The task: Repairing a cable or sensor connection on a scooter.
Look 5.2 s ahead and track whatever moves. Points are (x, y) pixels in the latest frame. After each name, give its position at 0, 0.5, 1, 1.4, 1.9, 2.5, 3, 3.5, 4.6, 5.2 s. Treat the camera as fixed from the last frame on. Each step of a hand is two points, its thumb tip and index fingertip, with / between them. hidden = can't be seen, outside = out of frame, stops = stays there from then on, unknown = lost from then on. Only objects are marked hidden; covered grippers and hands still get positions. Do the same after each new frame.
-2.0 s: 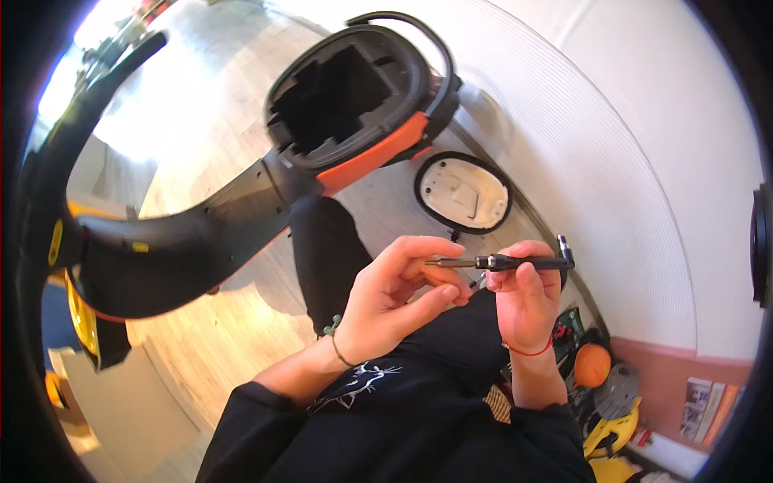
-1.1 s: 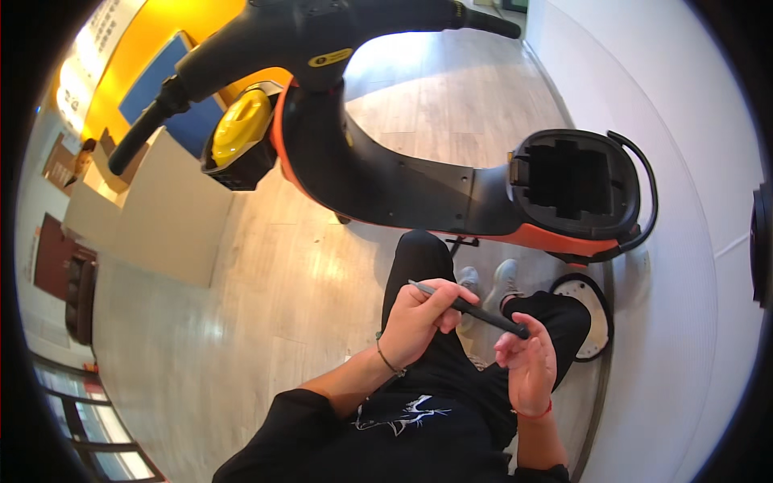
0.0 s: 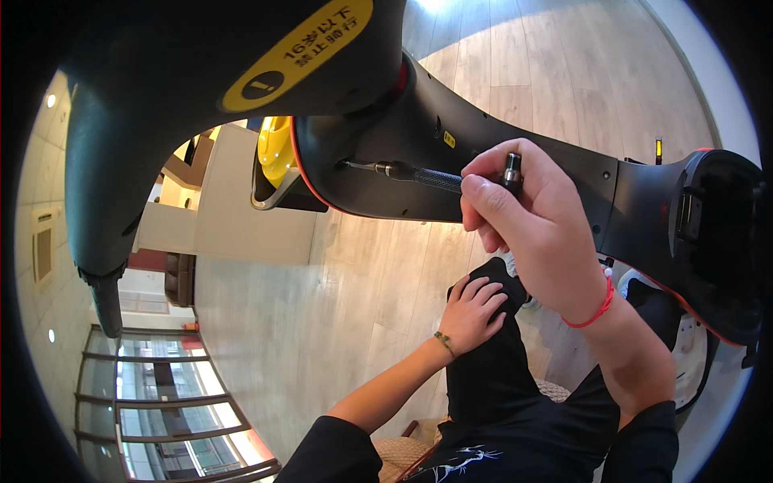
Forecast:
black L-shaped socket wrench: (444, 180) (432, 167) (440, 170) (438, 174) (448, 165) (437, 163) (427, 168) (455, 145) (456, 140) (431, 143)
metal screwdriver bit: (360, 165) (351, 163) (353, 162) (352, 164) (359, 159) (351, 160) (349, 166) (375, 151) (374, 139) (349, 160)
left hand: (500, 318)/(501, 300) (509, 301)/(506, 293) (507, 300)/(503, 292) (510, 299)/(507, 286) (497, 296)/(496, 290) (507, 289)/(502, 286) (503, 285)/(499, 283) (504, 281)/(498, 283) (479, 286)/(478, 283) (449, 310)/(448, 308)
right hand: (475, 180)/(473, 180) (466, 153)/(457, 164) (466, 195)/(452, 191) (464, 195)/(443, 146) (464, 191)/(458, 154) (466, 148)/(472, 120) (471, 149)/(440, 138) (477, 139)/(473, 103) (476, 146)/(480, 102) (460, 150)/(434, 122)

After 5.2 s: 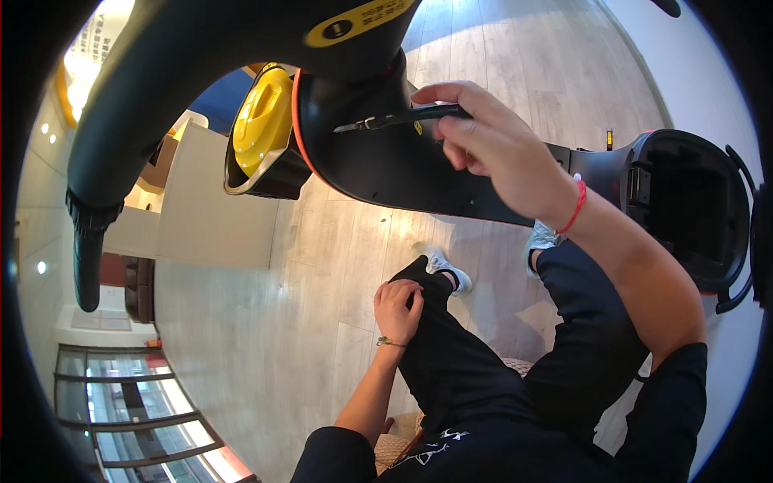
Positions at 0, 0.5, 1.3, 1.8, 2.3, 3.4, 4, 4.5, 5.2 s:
black L-shaped socket wrench: (417, 115) (417, 119) (417, 125) (418, 122) (417, 130) (423, 141) (405, 176) (414, 154) (420, 127)
metal screwdriver bit: (345, 128) (347, 128) (349, 128) (347, 127) (346, 130) (348, 136) (345, 145) (341, 136) (346, 130)
right hand: (443, 118)/(417, 101) (450, 122)/(420, 86) (451, 135)/(429, 116) (463, 129)/(437, 97) (452, 146)/(425, 109) (458, 156)/(445, 147) (434, 198)/(426, 221) (439, 190)/(433, 179) (462, 144)/(448, 120)

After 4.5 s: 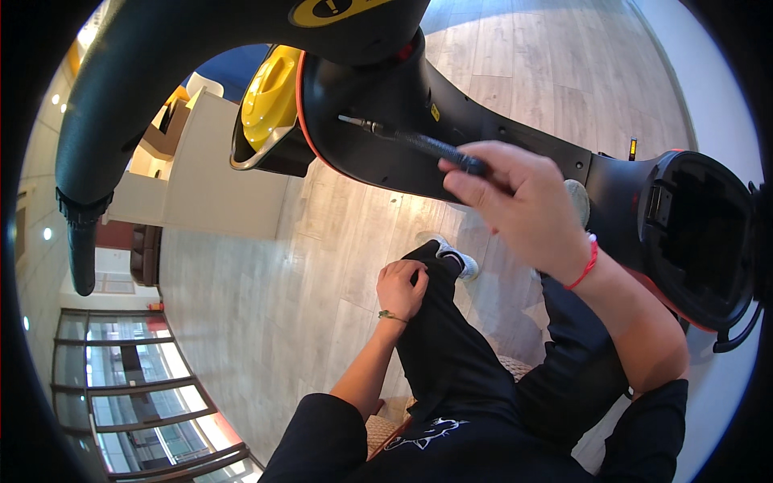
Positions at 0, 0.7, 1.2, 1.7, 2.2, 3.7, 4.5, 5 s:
black L-shaped socket wrench: (429, 145) (439, 117) (439, 110) (437, 126) (435, 108) (441, 109) (436, 126) (434, 125)
right hand: (452, 188)/(448, 174) (483, 140)/(470, 112) (487, 137)/(475, 100) (484, 135)/(476, 103) (485, 132)/(471, 110) (490, 134)/(478, 107) (485, 145)/(469, 113) (474, 146)/(464, 122)

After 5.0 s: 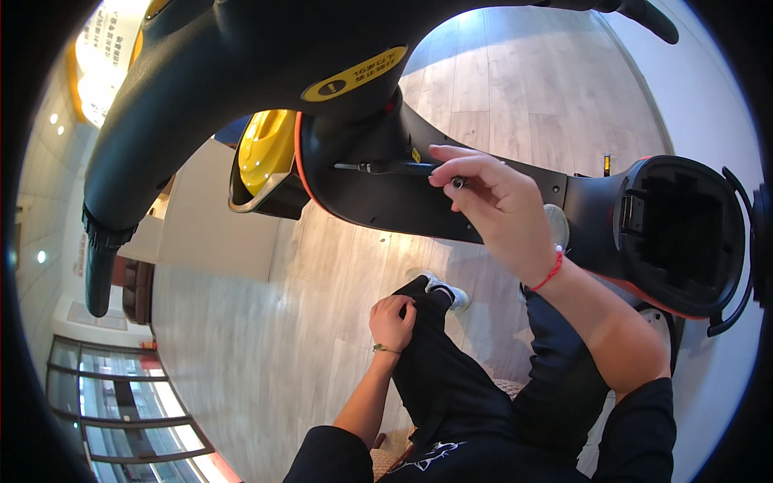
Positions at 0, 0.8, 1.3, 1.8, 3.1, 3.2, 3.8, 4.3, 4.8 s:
black L-shaped socket wrench: (414, 169) (411, 163) (412, 169) (407, 173) (477, 285) (472, 290) (454, 330) (452, 316) (450, 311)
metal screwdriver bit: (347, 167) (348, 165) (347, 165) (347, 167) (439, 325) (435, 329) (411, 382) (381, 361) (366, 347)
left hand: (410, 304)/(411, 303) (412, 304)/(412, 304) (411, 304)/(411, 302) (409, 304)/(410, 303) (420, 379)/(384, 346) (417, 383)/(379, 354) (395, 416)/(350, 405) (372, 386)/(341, 374) (356, 367)/(347, 343)
right hand: (450, 185)/(440, 165) (451, 183)/(432, 155) (455, 185)/(438, 156) (446, 187)/(430, 171) (528, 253)/(531, 240) (522, 258)/(527, 246) (503, 288)/(509, 281) (506, 281)/(501, 277) (507, 281)/(488, 267)

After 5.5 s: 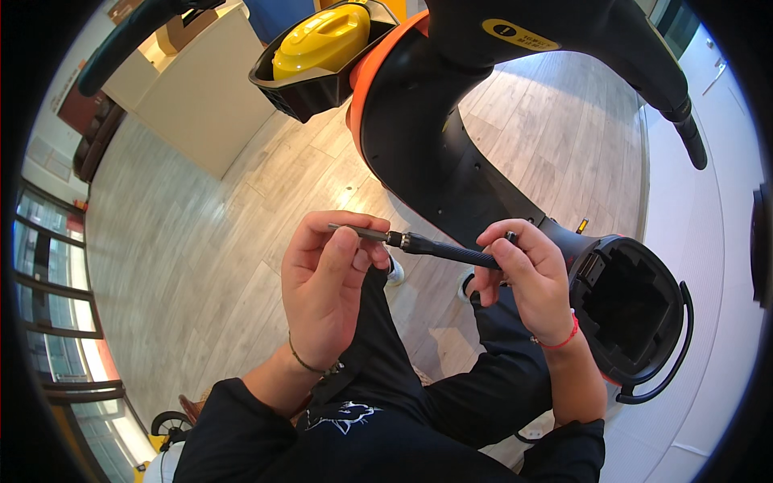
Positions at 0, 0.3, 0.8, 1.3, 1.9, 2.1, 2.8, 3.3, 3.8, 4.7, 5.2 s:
black L-shaped socket wrench: (452, 252) (443, 258) (458, 306) (454, 340) (450, 350) (453, 352) (436, 345) (428, 352) (426, 351) (441, 360) (445, 358)
metal screwdriver bit: (360, 232) (359, 233) (321, 238) (411, 279) (415, 295) (420, 294) (407, 286) (407, 287) (409, 279) (429, 332) (428, 336)
left hand: (337, 234)/(357, 222) (335, 231)/(355, 226) (321, 233)/(332, 239) (394, 252)/(406, 266) (417, 283)/(419, 288) (421, 282)/(423, 289) (401, 260)/(417, 296) (411, 268)/(416, 311) (418, 260)/(409, 303) (449, 326)/(426, 344) (451, 332)/(426, 343)
right hand: (497, 246)/(480, 237) (474, 262)/(468, 247) (479, 303)/(474, 297) (478, 355)/(468, 346) (457, 376)/(460, 360) (454, 379)/(461, 364) (440, 374)/(448, 358) (418, 372)/(438, 349) (411, 367)/(429, 344) (440, 367)/(424, 357) (441, 365)/(429, 354)

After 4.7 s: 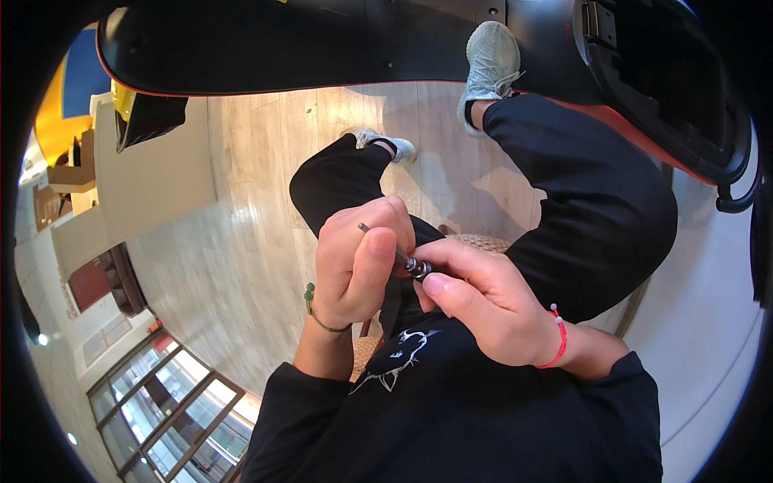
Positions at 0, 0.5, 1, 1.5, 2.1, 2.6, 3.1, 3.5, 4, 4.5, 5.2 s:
black L-shaped socket wrench: (425, 273) (427, 268) (426, 269) (424, 276) (417, 285) (442, 254) (465, 249) (537, 293) (651, 311) (639, 221) (644, 208)
metal screwdriver bit: (383, 244) (381, 252) (377, 255) (376, 261) (372, 255) (400, 214) (435, 205) (527, 220) (691, 236) (657, 162) (653, 159)
left hand: (384, 231)/(394, 259) (392, 240)/(388, 261) (393, 244)/(385, 263) (396, 248)/(386, 269) (381, 249)/(383, 281) (400, 201)/(395, 253) (456, 213)/(438, 239) (540, 228)/(517, 244) (693, 242)/(670, 237) (659, 164)/(653, 193) (665, 140)/(660, 122)
right hand: (430, 283)/(410, 272) (428, 280)/(412, 267) (428, 282)/(409, 262) (424, 286)/(410, 271) (418, 296)/(400, 285) (430, 273)/(424, 251) (472, 250)/(444, 248) (537, 266)/(513, 253) (679, 269)/(663, 265) (651, 197)/(645, 200) (653, 187)/(637, 176)

